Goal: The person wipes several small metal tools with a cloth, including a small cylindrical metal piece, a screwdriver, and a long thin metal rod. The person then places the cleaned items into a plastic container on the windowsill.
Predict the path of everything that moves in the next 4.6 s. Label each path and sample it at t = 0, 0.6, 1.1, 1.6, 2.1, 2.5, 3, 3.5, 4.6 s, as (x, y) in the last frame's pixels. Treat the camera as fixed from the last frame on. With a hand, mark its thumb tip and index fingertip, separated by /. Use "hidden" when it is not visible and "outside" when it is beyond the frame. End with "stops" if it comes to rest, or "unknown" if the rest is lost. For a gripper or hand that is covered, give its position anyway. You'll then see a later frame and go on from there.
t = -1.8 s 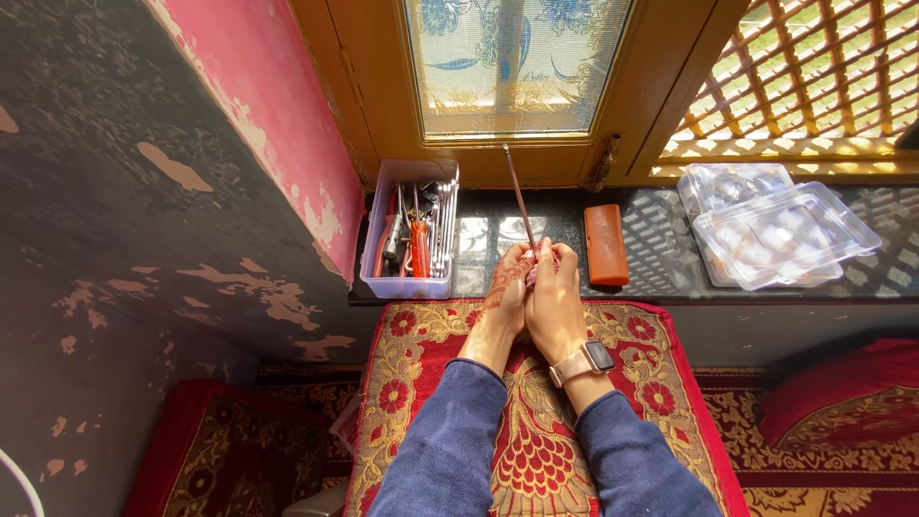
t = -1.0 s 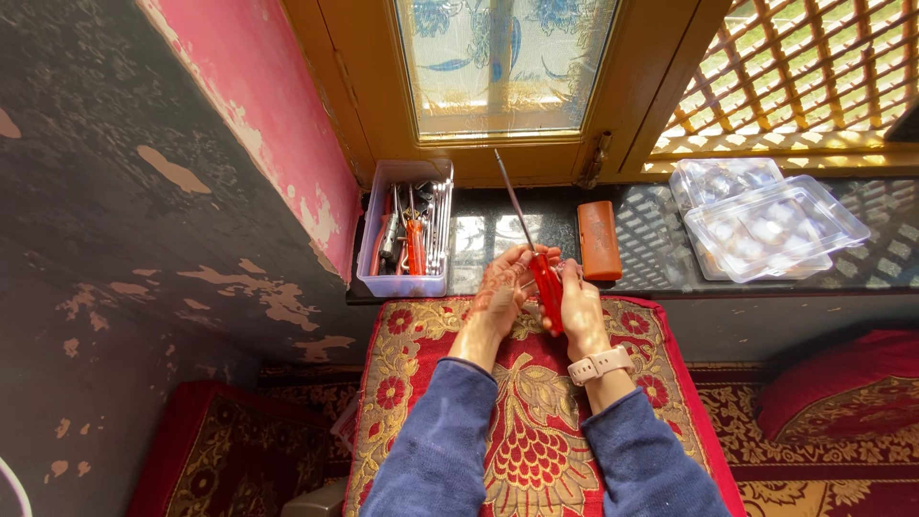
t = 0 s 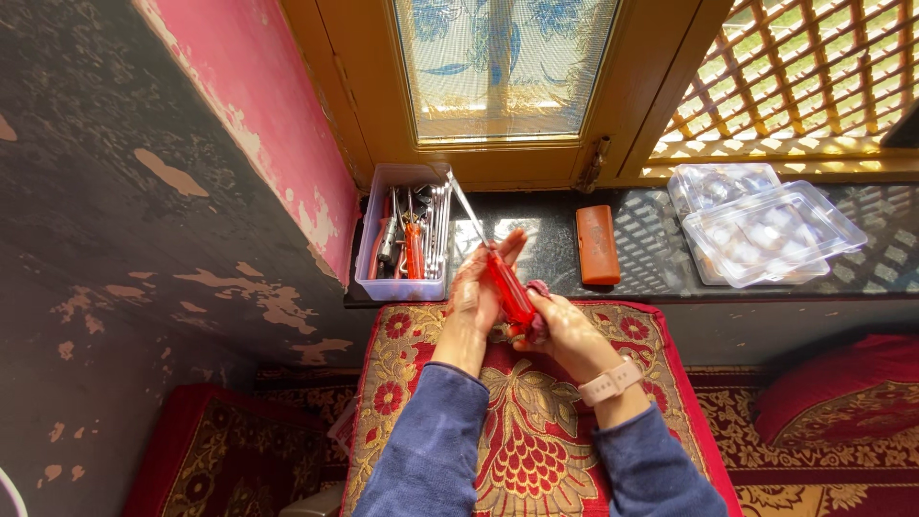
long red-handled screwdriver: (491, 256) (519, 265) (483, 261) (453, 288) (486, 300) (455, 291) (453, 256) (405, 234) (394, 247)
pink patterned cloth: (537, 304) (561, 277) (515, 292) (498, 332) (512, 311) (485, 327) (494, 317) (415, 270) (601, 271)
orange rectangular case: (597, 246) (597, 246) (597, 246) (597, 246) (597, 246) (597, 246) (597, 246) (597, 246) (579, 247)
left hand: (494, 246)/(501, 247) (476, 241)/(510, 239) (472, 241)/(483, 249) (423, 234)/(443, 239) (454, 238)/(463, 253) (413, 239)/(431, 252) (394, 235)/(406, 234) (378, 244)/(381, 256) (466, 242)/(473, 243)
right hand: (533, 303)/(527, 284) (544, 274)/(536, 278) (518, 288)/(517, 299) (490, 328)/(493, 321) (511, 298)/(488, 320) (483, 313)/(475, 330) (486, 297)/(472, 295) (414, 259)/(409, 270) (568, 268)/(591, 274)

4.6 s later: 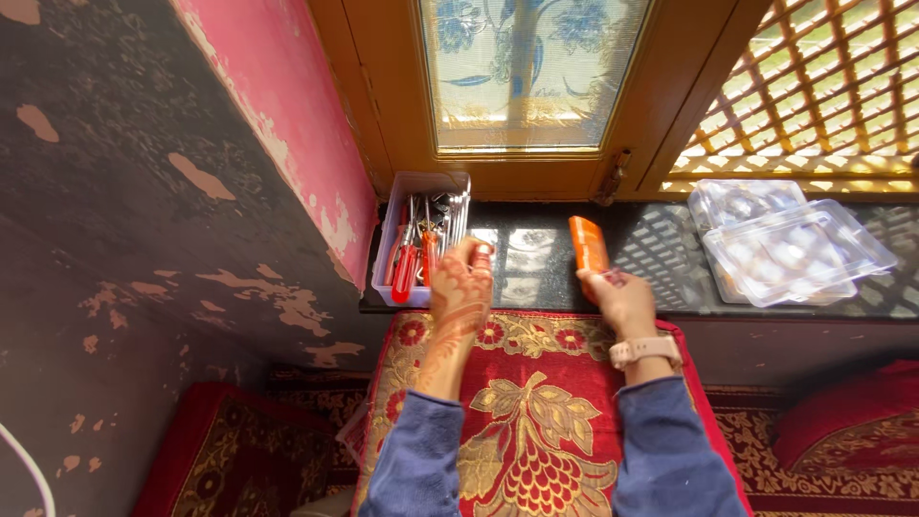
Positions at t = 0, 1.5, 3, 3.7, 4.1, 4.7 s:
pink patterned cloth: (612, 279) (564, 241) (557, 257) (525, 277) (604, 276) (551, 317)
orange rectangular case: (590, 254) (549, 306) (538, 278) (530, 273) (576, 304) (528, 299)
left hand: (479, 246)/(485, 247) (531, 279)/(554, 273) (524, 277)/(538, 265) (499, 272)/(530, 265) (550, 288)/(559, 283) (526, 288)/(534, 287)
right hand: (579, 275)/(602, 282) (553, 271)/(564, 233) (543, 294)/(559, 261) (520, 309)/(536, 256) (592, 285)/(594, 262) (733, 283)/(829, 281)

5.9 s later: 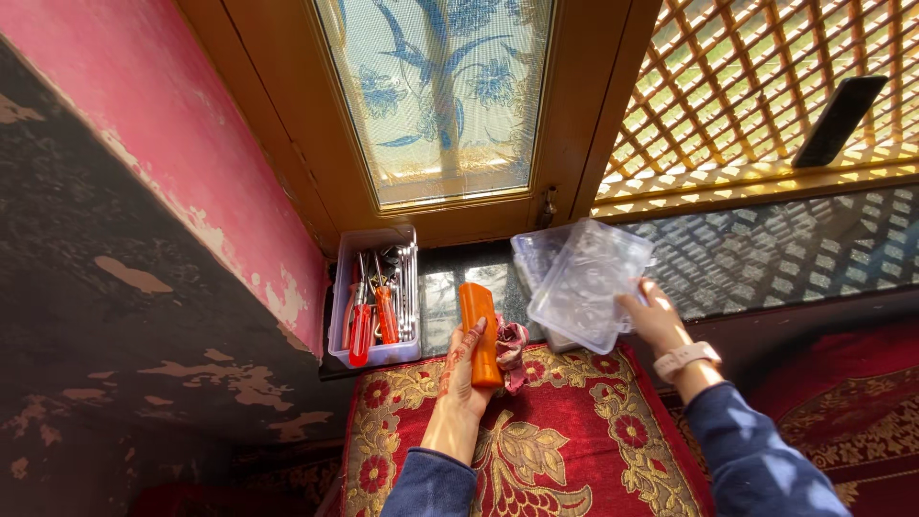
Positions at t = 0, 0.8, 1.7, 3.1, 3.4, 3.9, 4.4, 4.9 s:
pink patterned cloth: (510, 350) (489, 308) (461, 336) (537, 312) (537, 312) (537, 312) (537, 312) (566, 318)
orange rectangular case: (481, 335) (439, 309) (374, 269) hidden hidden hidden hidden hidden
clear plastic lid: (590, 284) (475, 272) (475, 272) (393, 287) (375, 283) (364, 285) stops
closed clear plastic box: (560, 280) (463, 283) stops
left hand: (483, 325)/(474, 313) (425, 308)/(421, 292) (408, 262)/(361, 235) (371, 337)/(343, 324) (360, 333)/(331, 325) (351, 334)/(306, 320) stops
right hand: (620, 296)/(632, 283) (524, 272)/(520, 258) (515, 314)/(521, 330) (434, 288)/(434, 278) (418, 288)/(417, 276) (386, 303)/(412, 262) (398, 308)/(426, 260) (562, 332)/(599, 282)

